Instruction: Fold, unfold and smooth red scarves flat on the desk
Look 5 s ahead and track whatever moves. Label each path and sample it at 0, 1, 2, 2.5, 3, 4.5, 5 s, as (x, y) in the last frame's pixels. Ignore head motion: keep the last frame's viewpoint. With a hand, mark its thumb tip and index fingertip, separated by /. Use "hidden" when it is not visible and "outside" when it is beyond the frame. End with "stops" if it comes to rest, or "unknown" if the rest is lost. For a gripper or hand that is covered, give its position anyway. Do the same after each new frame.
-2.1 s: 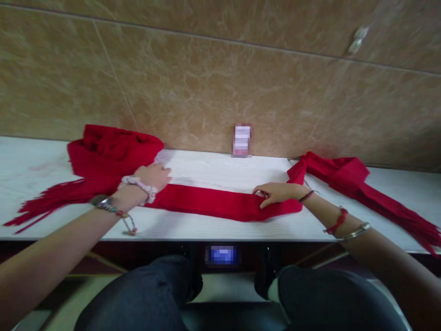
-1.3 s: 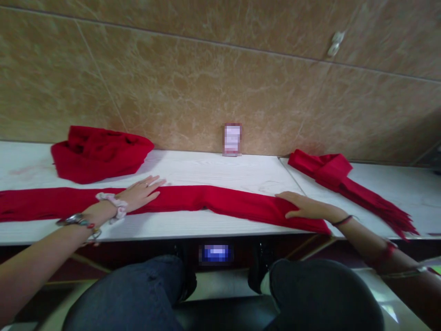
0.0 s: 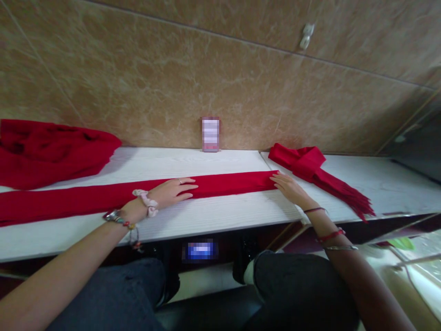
long red fringed scarf: (131, 194) (132, 193) (129, 194) (136, 194) (135, 194) (139, 191) (140, 191)
left hand: (193, 194)/(198, 189) (189, 189)/(194, 189) (181, 195)/(186, 198) (197, 195)/(209, 188) unknown
right hand: (276, 185)/(267, 180) (275, 186)/(268, 184) (278, 186)/(272, 184) (252, 193)/(247, 181) (278, 184)/(278, 180) (229, 187)/(219, 184) (232, 189)/(221, 186)

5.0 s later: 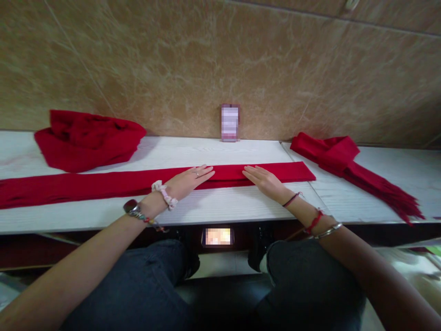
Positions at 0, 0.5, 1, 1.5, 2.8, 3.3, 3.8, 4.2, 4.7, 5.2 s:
long red fringed scarf: (165, 177) (166, 177) (166, 177) (167, 179) (204, 178) (202, 178) (203, 177) (203, 178) (197, 180) (209, 177)
left hand: (193, 180)/(213, 177) (199, 185)/(216, 179) (207, 190)/(214, 179) (223, 185)/(228, 174) (199, 187)/(204, 176) (190, 186)/(197, 178) (189, 191)/(199, 181) (177, 178)/(183, 169) (132, 182)/(135, 172) unknown
right hand: (252, 179)/(241, 175) (244, 183)/(235, 175) (252, 182)/(245, 172) (259, 174)/(254, 164) (233, 185)/(226, 180) (236, 182)/(229, 180) (238, 186)/(230, 183) (221, 181)/(215, 172) (211, 190)/(205, 178) (174, 188)/(170, 174)

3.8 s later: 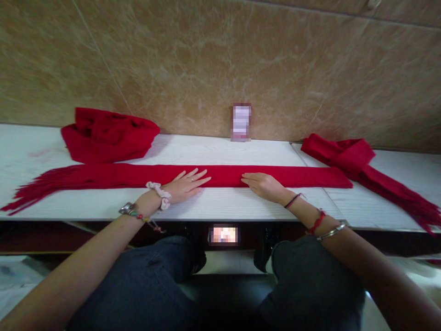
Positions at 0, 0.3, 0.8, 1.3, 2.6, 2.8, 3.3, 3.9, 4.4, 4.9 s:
left hand: (201, 188)/(209, 179) (189, 176)/(195, 167) (146, 177)/(149, 168) unknown
right hand: (249, 185)/(240, 182) (232, 180)/(226, 170) (222, 188)/(216, 176) (187, 185)/(183, 172) (114, 188)/(116, 188) (111, 188)/(117, 190) (110, 186)/(110, 188) (109, 194)/(111, 195) (135, 185)/(136, 170) (221, 182)/(213, 177)

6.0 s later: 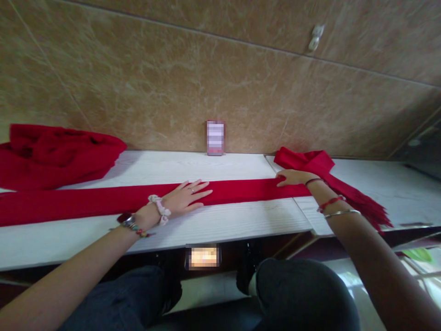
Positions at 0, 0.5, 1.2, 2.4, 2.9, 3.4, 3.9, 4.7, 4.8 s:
long red fringed scarf: (178, 188) (177, 191) (176, 179) stops
left hand: (203, 205)/(211, 192) (229, 203)/(235, 192) (218, 181)/(222, 174) (201, 189)/(209, 184) (216, 195)/(218, 184) (223, 211)/(231, 201) (221, 226)/(231, 209) (229, 222)/(222, 216) (228, 221)/(222, 215)
right hand: (277, 185)/(274, 181) (282, 159)/(289, 160) (235, 178)/(234, 182) (242, 175)/(238, 166) (248, 173)/(248, 164) (239, 178)/(234, 170) (237, 194)/(231, 181) (234, 212)/(230, 214) (233, 213)/(233, 215)

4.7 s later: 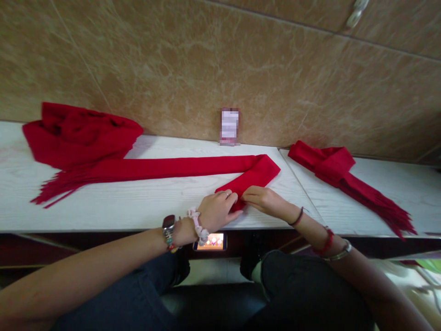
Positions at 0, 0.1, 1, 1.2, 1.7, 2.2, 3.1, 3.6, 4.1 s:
left hand: (240, 211)/(233, 204) (239, 210)/(233, 203) (233, 208)/(233, 210) (234, 210)/(233, 212) (232, 207)/(229, 206) (236, 212)/(231, 213) (238, 206)/(233, 210) (239, 208)/(232, 207) (224, 209)/(231, 192)
right hand: (246, 202)/(241, 204) (245, 202)/(244, 205) (246, 206)/(243, 207) (245, 205)/(242, 206) (243, 202)/(241, 203) (246, 206)/(242, 204) (245, 201)/(247, 206) (246, 209)/(240, 202) (245, 220)/(230, 215)

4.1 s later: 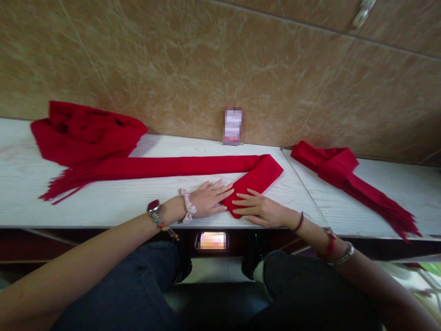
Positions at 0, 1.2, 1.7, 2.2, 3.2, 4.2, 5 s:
long red fringed scarf: (193, 165) (189, 168) (191, 165) (217, 176) (235, 176) (238, 175) (236, 172)
left hand: (226, 208)/(234, 192) (142, 168)/(142, 157) (159, 121)/(158, 117) (225, 170)/(228, 159) (233, 172)/(232, 173) (239, 158)/(240, 159) unknown
right hand: (247, 219)/(233, 214) (224, 179)/(223, 166) (225, 177)/(225, 164) (241, 181)/(234, 175) (254, 181)/(249, 183) (246, 167)/(242, 168) (262, 175)/(259, 177)

